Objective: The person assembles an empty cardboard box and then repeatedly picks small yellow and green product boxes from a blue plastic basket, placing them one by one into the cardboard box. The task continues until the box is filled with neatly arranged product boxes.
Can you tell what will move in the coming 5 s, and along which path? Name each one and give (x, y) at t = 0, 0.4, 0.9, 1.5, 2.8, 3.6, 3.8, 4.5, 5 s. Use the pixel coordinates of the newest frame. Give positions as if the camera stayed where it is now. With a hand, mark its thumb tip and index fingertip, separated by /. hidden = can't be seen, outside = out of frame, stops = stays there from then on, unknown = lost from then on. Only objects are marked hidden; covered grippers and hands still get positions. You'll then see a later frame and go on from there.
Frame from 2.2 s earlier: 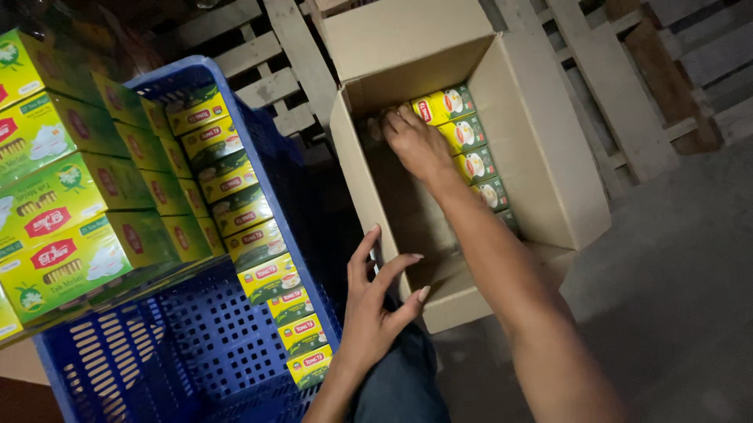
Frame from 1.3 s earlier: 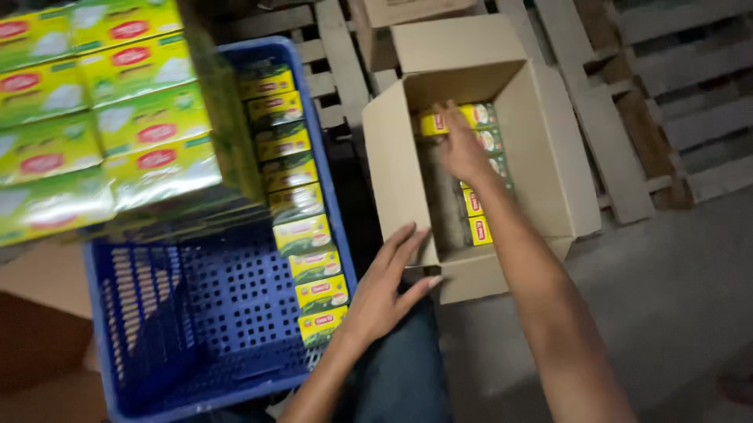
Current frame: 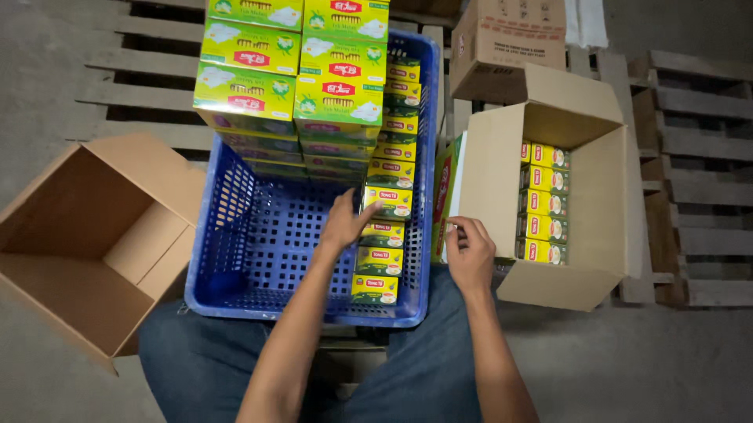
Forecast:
small yellow and green tea box: (387, 203) (387, 212) (379, 216) (400, 244) (521, 169) (510, 172) (510, 172) (521, 174) (521, 174)
left hand: (381, 203)/(354, 192) (392, 214)/(366, 199) (376, 236)/(360, 201) (396, 217)/(401, 212) (523, 267)/(530, 236) (520, 266)/(527, 239) (521, 265)/(527, 238) (523, 264)/(531, 235) (507, 289)/(520, 242)
right hand: (455, 230)/(448, 221) (455, 227)/(448, 219) (455, 226)/(448, 219) (433, 268)/(425, 231) (509, 187)/(512, 162) (500, 178)/(506, 150) (516, 190)/(507, 151) (503, 197)/(512, 147) (560, 163)/(551, 147)

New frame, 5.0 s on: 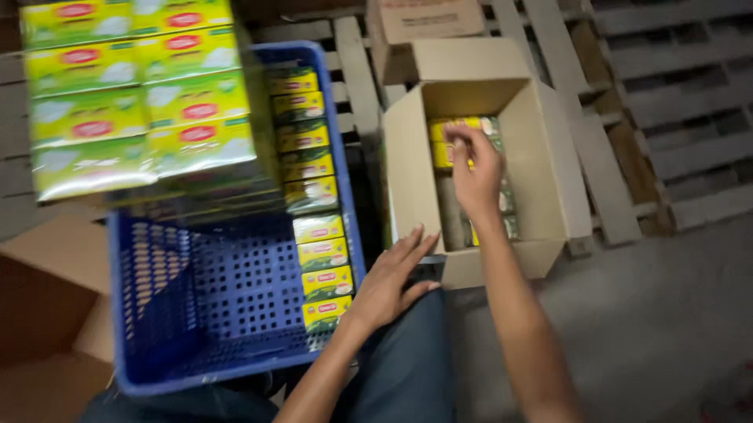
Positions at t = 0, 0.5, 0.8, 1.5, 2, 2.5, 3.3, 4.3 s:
small yellow and green tea box: (311, 194) (311, 194) (311, 194) (317, 201) (317, 228) (295, 236) (403, 214) (438, 180)
left hand: (440, 286)/(440, 234) (301, 297)/(307, 284) (282, 261)/(282, 241) (327, 222)/(306, 200) (315, 254)/(296, 215) (297, 262)/(276, 227) (369, 284)/(351, 254) (447, 252)/(450, 225)
right hand: (460, 140)/(446, 127) (369, 256)/(353, 256) (378, 248)/(361, 245) (380, 242)/(364, 238) (380, 244)/(365, 237) (371, 247)/(356, 238) (410, 221)/(411, 202) (440, 191)/(431, 162)

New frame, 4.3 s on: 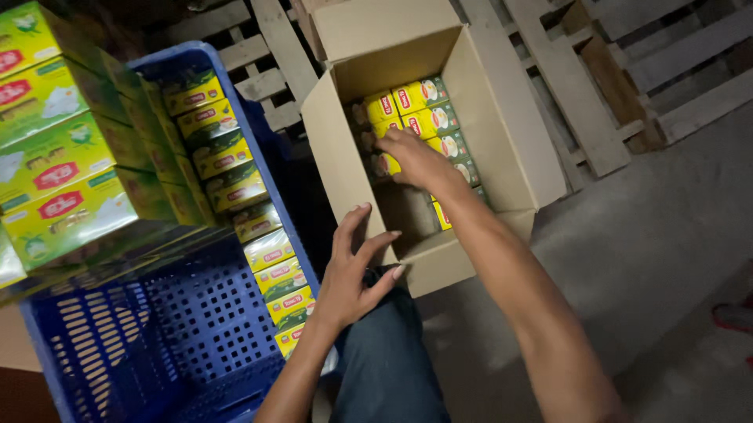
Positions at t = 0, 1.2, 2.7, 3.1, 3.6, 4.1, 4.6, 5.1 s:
small yellow and green tea box: (237, 190) (237, 190) (237, 190) (237, 190) (246, 189) (249, 191) (266, 226) (251, 303)
left hand: (401, 266)/(398, 235) (405, 262)/(397, 235) (265, 345)/(258, 320) (271, 275)/(259, 249) (232, 178)/(235, 173) (232, 183)/(230, 162) (283, 235)/(250, 202) (240, 311)/(231, 271)
right hand: (397, 177)/(378, 147) (403, 173)/(394, 166) (328, 280)/(316, 278) (321, 278)/(309, 277) (317, 276)/(309, 273) (318, 269)/(310, 268) (320, 272)/(308, 268) (301, 295)/(281, 274)

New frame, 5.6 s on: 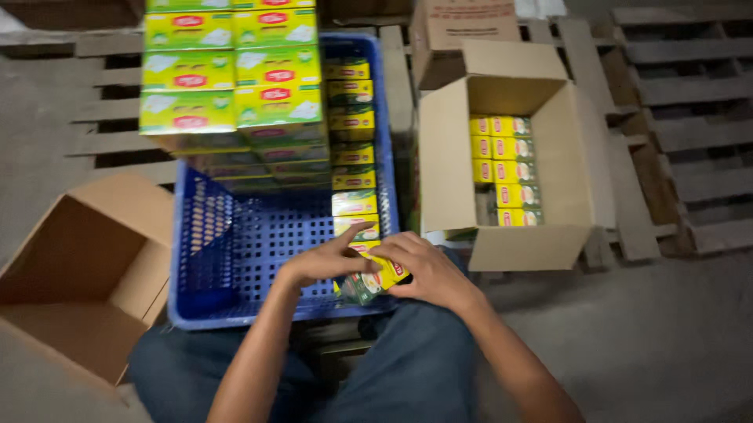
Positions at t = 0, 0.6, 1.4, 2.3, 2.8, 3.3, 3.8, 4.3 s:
small yellow and green tea box: (374, 276) (524, 159) (475, 197) (472, 198) (469, 201) (480, 192) stops
left hand: (379, 265)/(374, 225) (451, 215)/(452, 186) (482, 218)/(484, 194) (479, 221)/(480, 199) (481, 221)/(480, 197) (432, 237)/(439, 218) (353, 206)/(355, 189) (352, 127)/(348, 118)
right hand: (382, 291)/(370, 253) (515, 184)/(538, 144) (477, 213)/(466, 178) (471, 213)/(468, 190) (470, 211)/(469, 211) (481, 195)/(474, 187) (430, 233)/(428, 226) (435, 232)/(431, 227)

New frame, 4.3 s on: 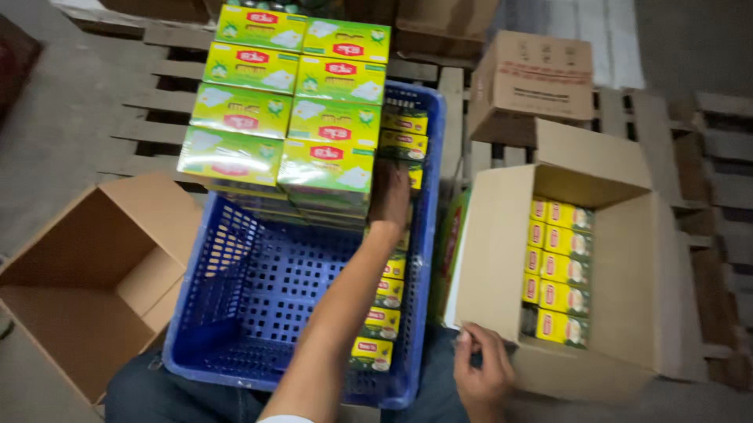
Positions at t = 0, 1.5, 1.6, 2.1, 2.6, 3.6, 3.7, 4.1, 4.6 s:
small yellow and green tea box: (402, 177) (387, 292) (386, 312) (445, 347) (600, 284) (526, 312) stops
left hand: (399, 178)/(396, 167) (388, 292)/(382, 252) (384, 311)/(381, 262) (426, 319)/(425, 263) (491, 284)/(490, 251) (532, 318)/(525, 269) stops
right hand: (469, 334)/(466, 326) (457, 329)/(454, 323) (445, 331)/(448, 316) (422, 359)/(437, 310) (571, 302)/(602, 265) (509, 329)/(508, 292) (508, 331)/(507, 292) (507, 326)/(512, 303) (539, 293)/(566, 295)

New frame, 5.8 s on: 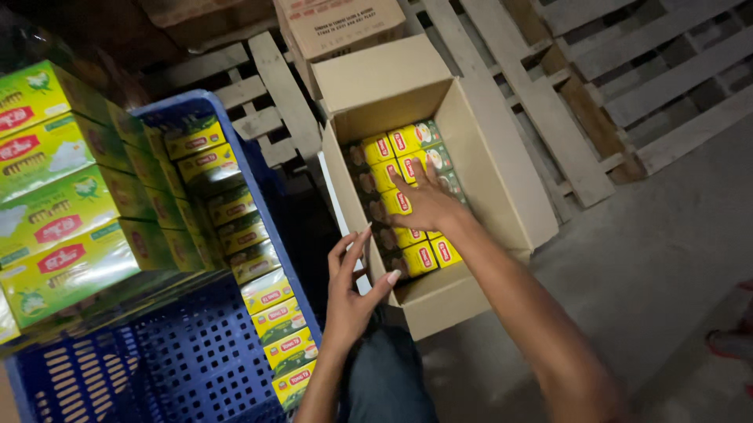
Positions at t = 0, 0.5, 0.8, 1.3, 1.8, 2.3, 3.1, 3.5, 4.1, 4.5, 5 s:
small yellow and green tea box: (208, 167) (208, 167) (208, 167) (208, 167) (212, 165) (196, 163) (226, 206) (238, 292) (277, 368) (329, 402) (400, 314)
left hand: (397, 275)/(368, 229) (394, 275)/(371, 232) (391, 276)/(368, 233) (256, 271)/(244, 240) (238, 179)/(222, 156) (200, 154)/(196, 148) (237, 208)/(221, 191) (252, 286)/(233, 269) (286, 377)/(273, 349) (336, 398)/(316, 313) (385, 325)/(352, 253)
right hand: (383, 221)/(391, 176) (379, 187)/(393, 142) (393, 190)/(393, 176) (319, 321)/(293, 316) (317, 305)/(302, 303) (325, 299)/(305, 300) (309, 301)/(300, 301) (305, 305)/(295, 305) (331, 346)/(297, 299) (355, 420)/(318, 350) (409, 345)/(386, 267)

